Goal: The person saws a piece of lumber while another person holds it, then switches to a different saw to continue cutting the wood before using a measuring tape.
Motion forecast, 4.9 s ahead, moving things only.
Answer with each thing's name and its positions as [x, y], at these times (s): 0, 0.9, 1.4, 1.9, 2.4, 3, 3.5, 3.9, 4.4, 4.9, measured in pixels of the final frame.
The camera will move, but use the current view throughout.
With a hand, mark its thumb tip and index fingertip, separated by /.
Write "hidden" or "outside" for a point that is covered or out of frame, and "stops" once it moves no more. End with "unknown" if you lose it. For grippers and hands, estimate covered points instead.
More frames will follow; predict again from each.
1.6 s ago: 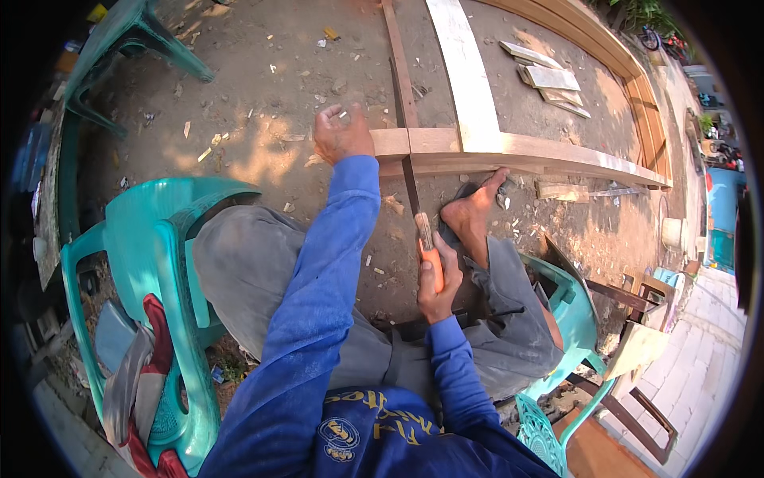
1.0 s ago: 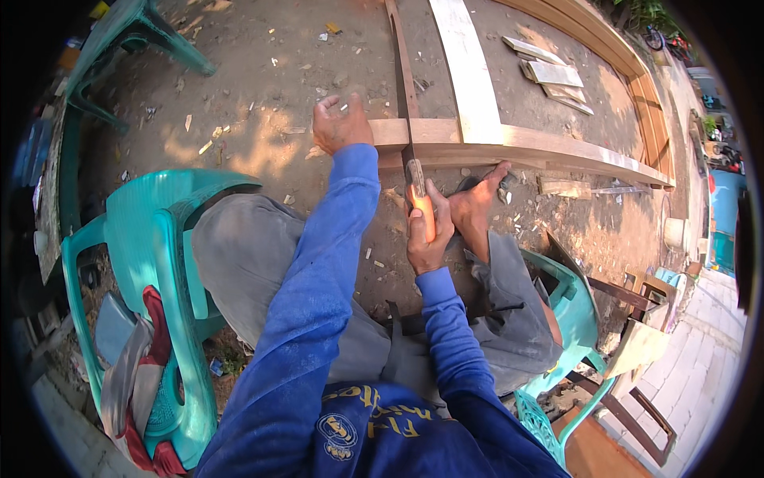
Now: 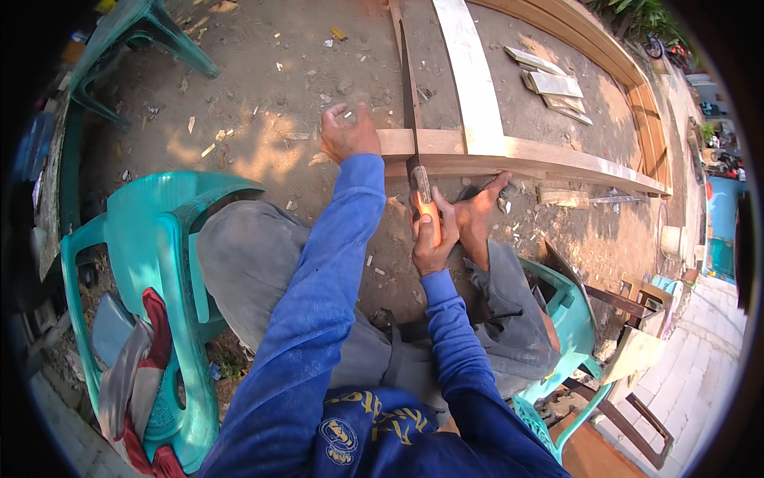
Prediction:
hand saw with orange handle: [418, 166] [404, 173] [404, 173] [402, 173] [402, 173] [407, 160] [405, 158] [412, 202] [418, 183] [418, 176]
left hand: [366, 106]/[346, 110] [349, 120]/[333, 123] [346, 121]/[332, 123] [344, 120]/[331, 123] [344, 119]/[330, 122] [345, 117]/[331, 118] [343, 112]/[334, 119] [340, 112]/[324, 118] [349, 112]/[332, 114] [350, 113]/[332, 113]
right hand: [427, 226]/[435, 203] [405, 220]/[418, 196] [401, 223]/[419, 194] [401, 226]/[415, 198] [402, 224]/[416, 197] [409, 208]/[423, 179] [408, 197]/[420, 170] [425, 260]/[440, 228] [435, 234]/[443, 207] [435, 228]/[445, 201]

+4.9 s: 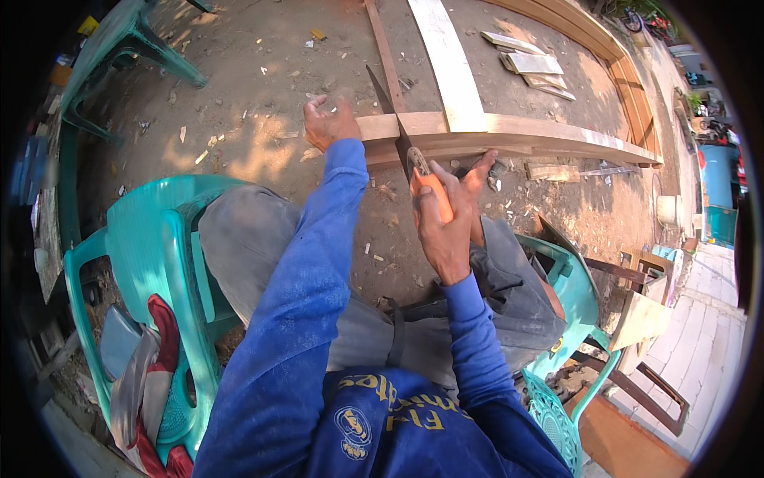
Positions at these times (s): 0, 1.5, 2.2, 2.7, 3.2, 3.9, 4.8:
hand saw with orange handle: [411, 153] [406, 137] [422, 232] [419, 216] [415, 206] [417, 222] [428, 234]
right hand: [431, 201]/[438, 175] [426, 182]/[433, 156] [441, 282]/[451, 253] [440, 269]/[447, 243] [436, 257]/[442, 232] [430, 271]/[441, 245] [451, 286]/[458, 259]

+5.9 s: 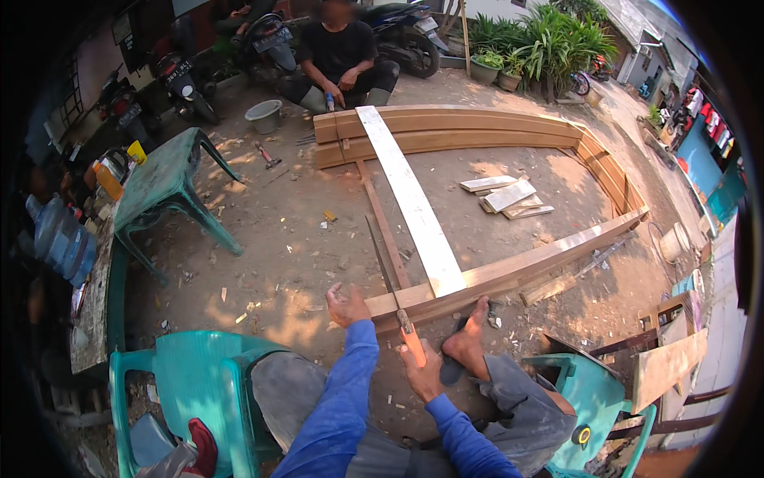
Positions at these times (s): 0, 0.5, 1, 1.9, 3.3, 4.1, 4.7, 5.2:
hand saw with orange handle: [401, 312] [401, 312] [403, 312] [402, 312] [403, 312] [423, 356] [434, 389] [432, 382]
left hand: [353, 285]/[341, 285] [353, 286]/[340, 286] [353, 285]/[342, 286] [353, 285]/[344, 288] [351, 283]/[344, 288] [353, 280]/[342, 283] [340, 281]/[334, 290] [335, 282]/[333, 291]
right hand: [405, 348]/[409, 345] [407, 348]/[409, 344] [409, 348]/[411, 351] [410, 349]/[411, 352] [410, 346]/[412, 351] [442, 394]/[443, 398] [455, 428]/[453, 426] [451, 415]/[450, 418]

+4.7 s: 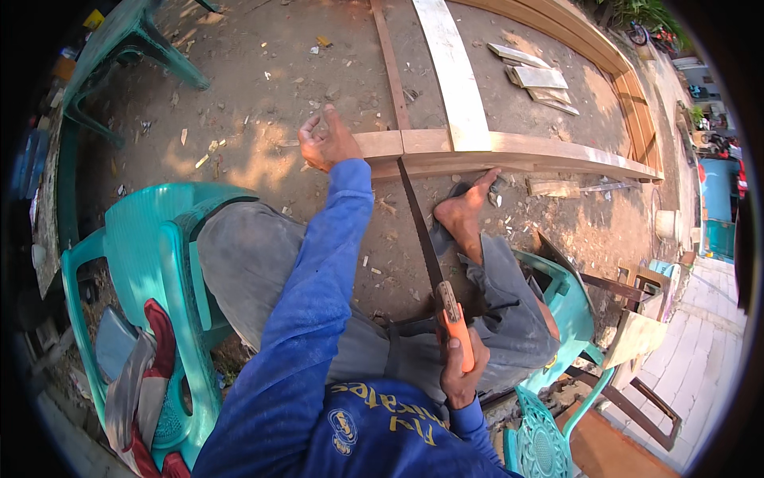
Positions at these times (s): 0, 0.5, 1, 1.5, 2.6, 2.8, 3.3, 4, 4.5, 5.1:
hand saw with orange handle: [434, 268] [432, 257] [411, 166] [435, 245] [419, 209] [418, 179] [406, 177] [426, 236] [418, 204] [423, 247]
left hand: [333, 108]/[323, 119] [328, 108]/[322, 120] [336, 108]/[328, 119] [332, 109]/[326, 122] [337, 110]/[326, 120] [345, 108]/[334, 117] [331, 109]/[326, 121] [337, 116]/[336, 129] [350, 110]/[349, 115] [343, 113]/[340, 115]
right hand: [452, 326]/[447, 320] [449, 306]/[445, 309] [413, 210]/[412, 212] [448, 303]/[446, 309] [427, 258]/[427, 260] [419, 227]/[419, 230] [407, 223]/[408, 223] [434, 301]/[433, 304] [431, 256]/[427, 263] [438, 306]/[434, 303]

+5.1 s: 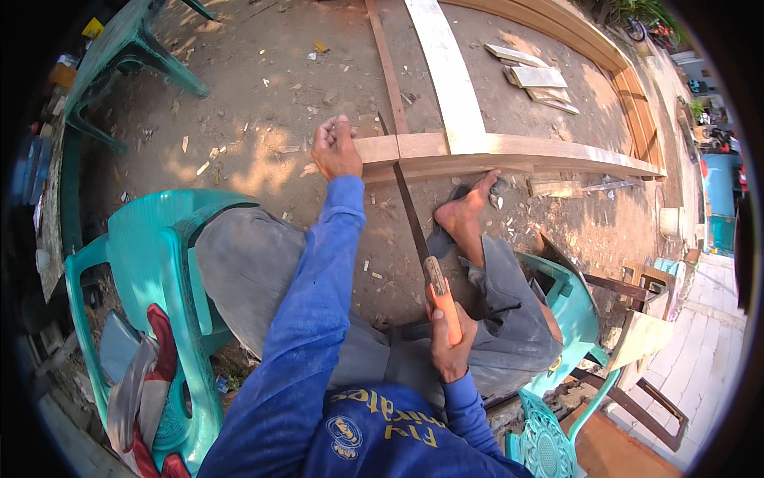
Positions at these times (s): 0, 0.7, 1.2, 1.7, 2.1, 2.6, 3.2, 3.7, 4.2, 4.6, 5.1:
hand saw with orange handle: [424, 251] [420, 231] [417, 223] [421, 223] [418, 149] [423, 173] [409, 166] [410, 166] [409, 166] [456, 177] [469, 183]
left hand: [343, 118]/[340, 120] [356, 119]/[354, 120] [355, 120]/[351, 119] [353, 117]/[347, 117] [362, 111]/[359, 111] [370, 125]/[368, 122] [354, 120]/[350, 118] stops
right hand: [439, 310]/[435, 307] [425, 284]/[426, 282] [426, 275]/[423, 272] [436, 283]/[432, 285] [431, 180]/[427, 197] [424, 216]/[422, 216] [410, 210]/[410, 210] [412, 211]/[410, 202] [412, 211]/[409, 204] [476, 272]/[457, 271] [502, 253]/[487, 263]

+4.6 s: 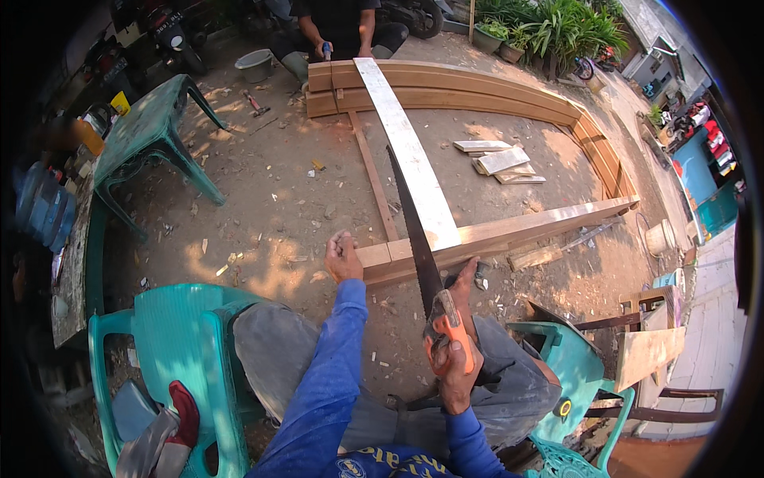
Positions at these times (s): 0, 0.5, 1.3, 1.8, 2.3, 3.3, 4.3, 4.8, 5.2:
hand saw with orange handle: [427, 269] [445, 271] [441, 269] stops
left hand: [345, 234]/[344, 232] [343, 233]/[342, 232] [340, 234]/[339, 232] [340, 233]/[339, 232] [343, 231]/[339, 232] [411, 256]/[415, 239] [399, 263]/[417, 250] [420, 272]/[415, 255] [427, 283]/[425, 259]
right hand: [456, 338]/[442, 341] [484, 322]/[472, 333] [476, 322]/[464, 331] [476, 322]/[463, 332] [477, 320]/[464, 330] [472, 320]/[459, 327] stops

